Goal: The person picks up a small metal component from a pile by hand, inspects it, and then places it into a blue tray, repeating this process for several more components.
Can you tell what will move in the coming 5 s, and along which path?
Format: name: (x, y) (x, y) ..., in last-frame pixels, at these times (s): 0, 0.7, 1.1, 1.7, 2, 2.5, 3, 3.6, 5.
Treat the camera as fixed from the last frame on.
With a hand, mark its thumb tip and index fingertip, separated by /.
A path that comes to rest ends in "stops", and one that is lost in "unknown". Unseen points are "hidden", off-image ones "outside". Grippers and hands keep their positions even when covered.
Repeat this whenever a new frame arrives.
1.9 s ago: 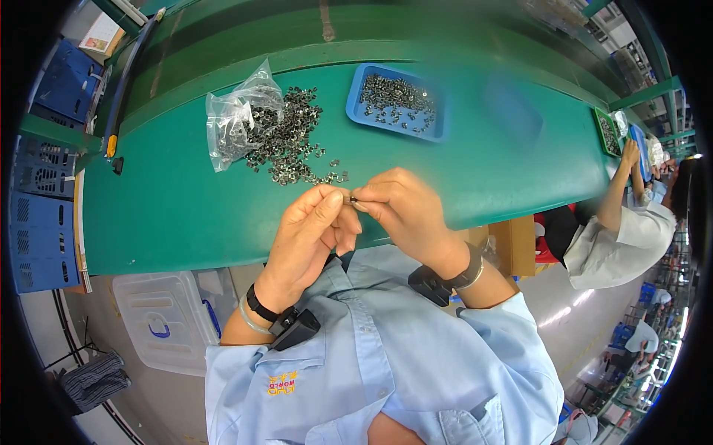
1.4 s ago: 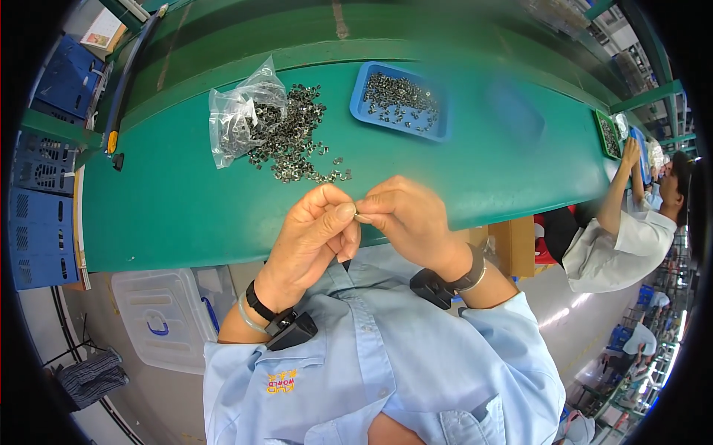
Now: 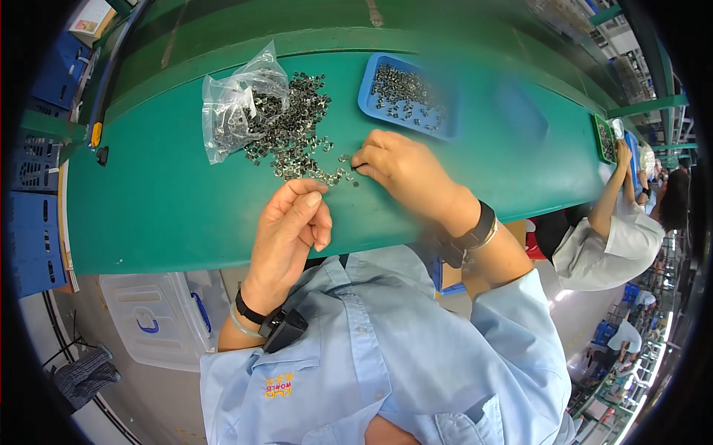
small metal component: (355, 168) (367, 198) (367, 210) (364, 206) (360, 205) (365, 211) (371, 224) (367, 217) hidden
left hand: (312, 193)/(324, 188) (354, 194)/(365, 195) (354, 200)/(366, 206) (349, 198)/(361, 202) (349, 200)/(356, 204) (353, 204)/(358, 210) (354, 214)/(364, 222) (357, 210)/(360, 220) (338, 195)/(349, 192)
right hand: (365, 171)/(359, 161) (373, 205)/(374, 193) (373, 212)/(376, 197) (370, 211)/(376, 201) (368, 211)/(372, 202) (370, 216)/(373, 206) (373, 227)/(380, 218) (373, 221)/(377, 213) (374, 160)/(376, 150)

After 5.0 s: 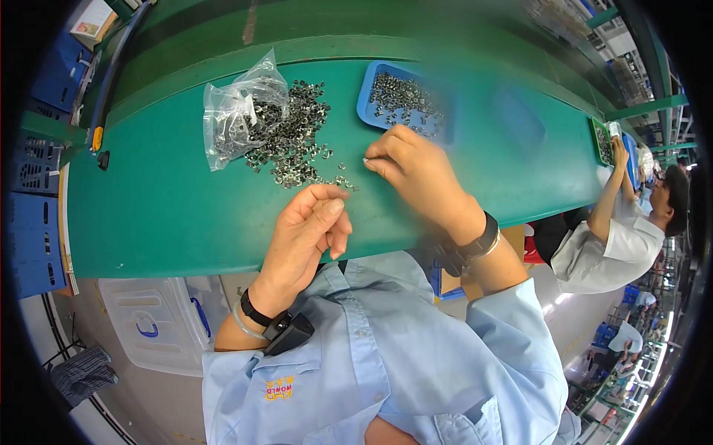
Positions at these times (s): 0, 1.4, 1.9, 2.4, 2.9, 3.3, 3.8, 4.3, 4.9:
small metal component: (365, 160) (362, 227) (363, 220) (361, 226) (366, 218) (366, 217) (370, 229) (369, 233) (369, 225)
left hand: (337, 201)/(348, 199) (348, 221)/(359, 223) (352, 218)/(363, 217) (350, 222)/(356, 224) (356, 216)/(364, 219) (355, 215)/(361, 219) (358, 227)/(363, 229) stops
right hand: (373, 167)/(375, 157) (371, 234)/(372, 223) (369, 228)/(373, 218) (366, 233)/(370, 224) (368, 226)/(378, 217) (366, 224)/(373, 215) (373, 237)/(381, 225) (370, 238)/(375, 230) (371, 231)/(378, 223)

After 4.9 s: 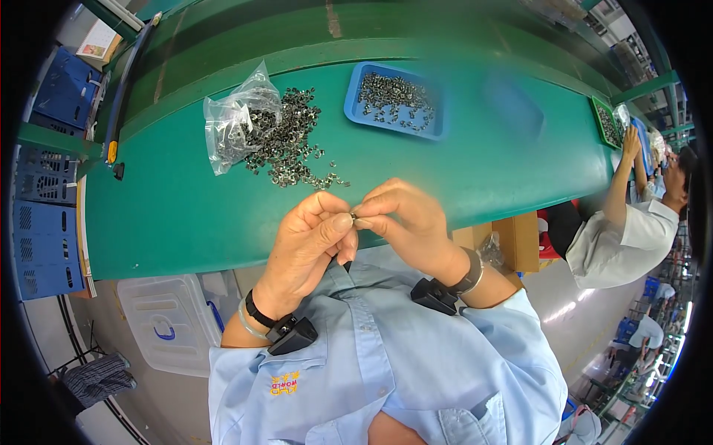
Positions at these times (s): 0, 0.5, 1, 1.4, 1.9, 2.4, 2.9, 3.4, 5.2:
small metal component: (353, 216) (363, 198) hidden hidden hidden hidden hidden hidden hidden
small metal component: (346, 185) (346, 185) (346, 185) (347, 187) (349, 209) (352, 212) (358, 206) (359, 213) hidden
left hand: (341, 215)/(346, 218) (338, 203)/(355, 205) (285, 198)/(299, 194) (315, 198)/(326, 196) (336, 199)/(348, 206) (338, 209)/(347, 213) (346, 206)/(350, 208) (341, 209)/(350, 213) (324, 213)/(333, 212)
right hand: (357, 222)/(362, 214) (369, 200)/(368, 196) (407, 127)/(408, 115) (356, 195)/(356, 183) (359, 214)/(359, 201) (359, 217)/(361, 208) (359, 217)/(362, 206) (364, 219)/(367, 207) (411, 111)/(413, 101)

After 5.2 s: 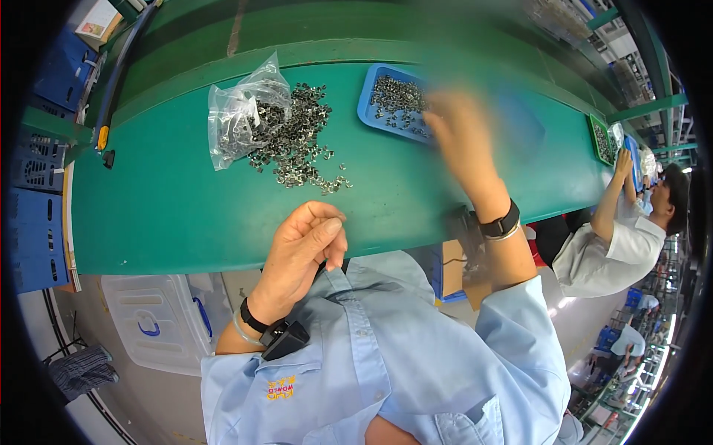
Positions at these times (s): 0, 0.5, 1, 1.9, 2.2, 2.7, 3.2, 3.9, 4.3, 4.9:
small metal component: hidden (344, 167) (352, 182) (368, 217) (370, 218) (375, 213) (376, 212) (378, 233) (378, 228) (382, 224)
left hand: (333, 219)/(341, 217) (325, 213)/(333, 212) (352, 201)/(360, 204) (356, 211)/(361, 216) (358, 213)/(363, 219) (362, 206)/(369, 215) (363, 208)/(368, 216) (367, 223)/(365, 230) (364, 216)/(365, 230) (373, 213)/(371, 223)
right hand: (426, 119)/(429, 110) (350, 175)/(350, 162) (371, 215)/(337, 183) (375, 221)/(378, 211) (374, 226)/(378, 216) unknown

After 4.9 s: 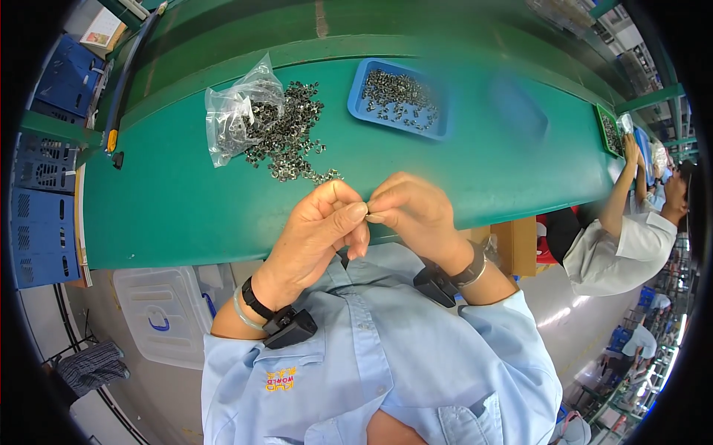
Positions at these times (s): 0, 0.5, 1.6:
small metal component: (368, 214) (370, 182) hidden
left hand: (357, 202)/(357, 213) (347, 182)/(360, 190) (312, 188)/(322, 186)
right hand: (368, 215)/(372, 207) (379, 180)/(385, 173) (344, 172)/(349, 161)

